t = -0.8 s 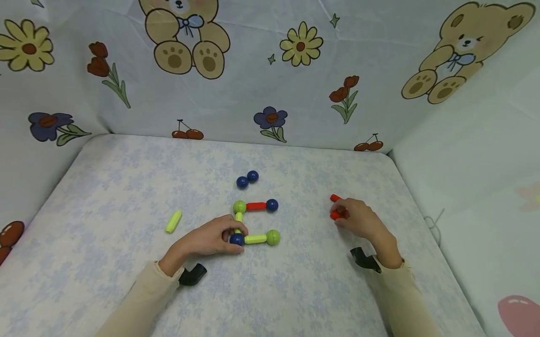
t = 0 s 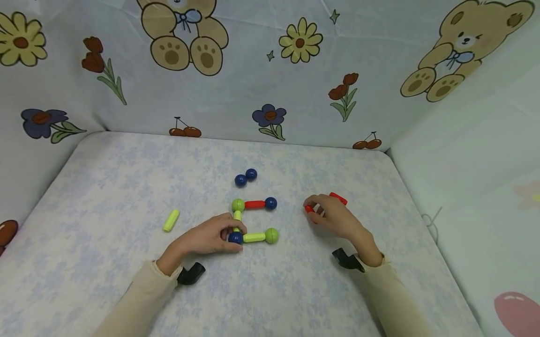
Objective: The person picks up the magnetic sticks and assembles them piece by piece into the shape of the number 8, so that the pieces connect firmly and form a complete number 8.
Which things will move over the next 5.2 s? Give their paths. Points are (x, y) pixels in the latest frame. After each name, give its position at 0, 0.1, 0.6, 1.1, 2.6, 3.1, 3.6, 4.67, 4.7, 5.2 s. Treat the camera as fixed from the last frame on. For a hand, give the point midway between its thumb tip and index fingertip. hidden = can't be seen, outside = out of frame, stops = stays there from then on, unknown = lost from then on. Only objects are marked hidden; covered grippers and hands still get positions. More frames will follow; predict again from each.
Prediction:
red magnetic stick: (311, 213) (306, 212) (288, 211) (277, 213) (272, 218) stops
yellow-green magnetic stick: (170, 220) (170, 220) (170, 220) (170, 220) (170, 220) (170, 220) (170, 220) (170, 222) (170, 221) (187, 228)
left hand: (247, 244) (246, 244) (247, 244) (247, 244) (247, 244) (246, 240) (239, 230) (181, 224) (181, 224) (196, 230)
right hand: (311, 212) (306, 210) (288, 207) (278, 207) (275, 206) (272, 211) stops

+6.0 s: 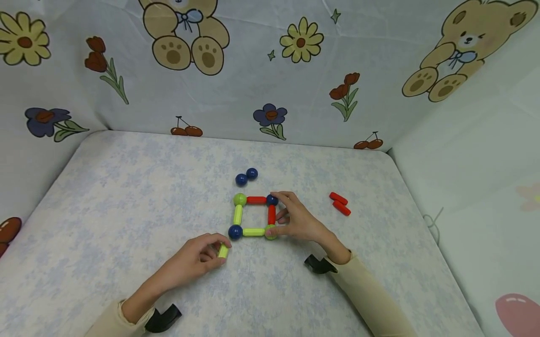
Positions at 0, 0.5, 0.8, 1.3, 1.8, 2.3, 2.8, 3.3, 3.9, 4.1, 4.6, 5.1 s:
blue magnetic ball: (241, 180) (241, 180) (241, 180) (241, 180) (241, 180) (242, 179) (242, 181) (230, 191) (215, 222) (214, 237) (214, 268) (223, 274)
left hand: (231, 255) (241, 254) (241, 253) (231, 227) (232, 186) (245, 177) (247, 180) (238, 190) (222, 224) (223, 238) (222, 270) (231, 276)

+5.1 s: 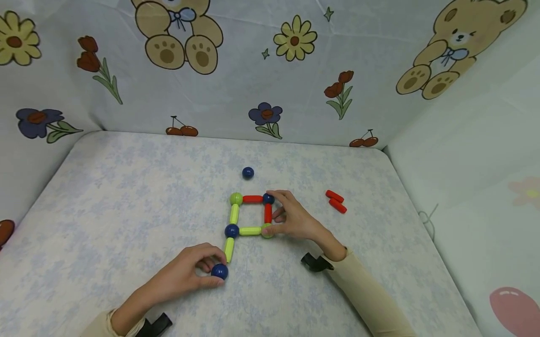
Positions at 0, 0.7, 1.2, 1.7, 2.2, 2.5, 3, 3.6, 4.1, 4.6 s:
red magnetic stick: (338, 206) (338, 206) (338, 206) (338, 206) (338, 206) (338, 205) (336, 206) (321, 209) (292, 221) (265, 244)
left hand: (228, 275) (233, 274) (234, 271) (233, 271) (235, 270) stops
right hand: (268, 211) (268, 211) (269, 209) (304, 203) (330, 203) (334, 205) (336, 207) (321, 210) (293, 224) (263, 248)

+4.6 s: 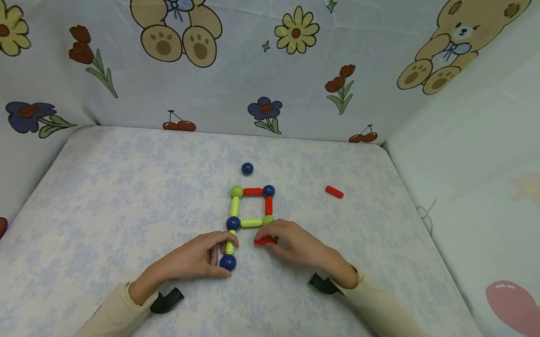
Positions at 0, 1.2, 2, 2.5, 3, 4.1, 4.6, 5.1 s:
red magnetic stick: (266, 241) (248, 258) stops
blue magnetic ball: (247, 168) (247, 168) (247, 168) (247, 168) (247, 171) (255, 176) (267, 187) (279, 221)
right hand: (264, 245) (246, 263) (258, 210) (253, 174) (248, 173) (253, 179) (265, 189) (278, 226)

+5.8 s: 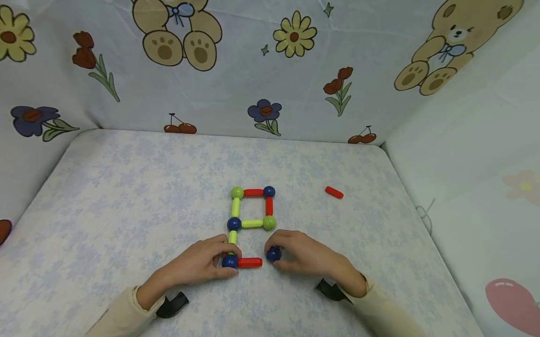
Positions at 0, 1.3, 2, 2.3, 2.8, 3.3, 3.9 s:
red magnetic stick: (334, 192) (334, 192) (334, 192) (333, 195) (319, 200) (287, 217) (275, 229)
right hand: (273, 260) (289, 233) (328, 195) (331, 197) (318, 199) (288, 215) (276, 226)

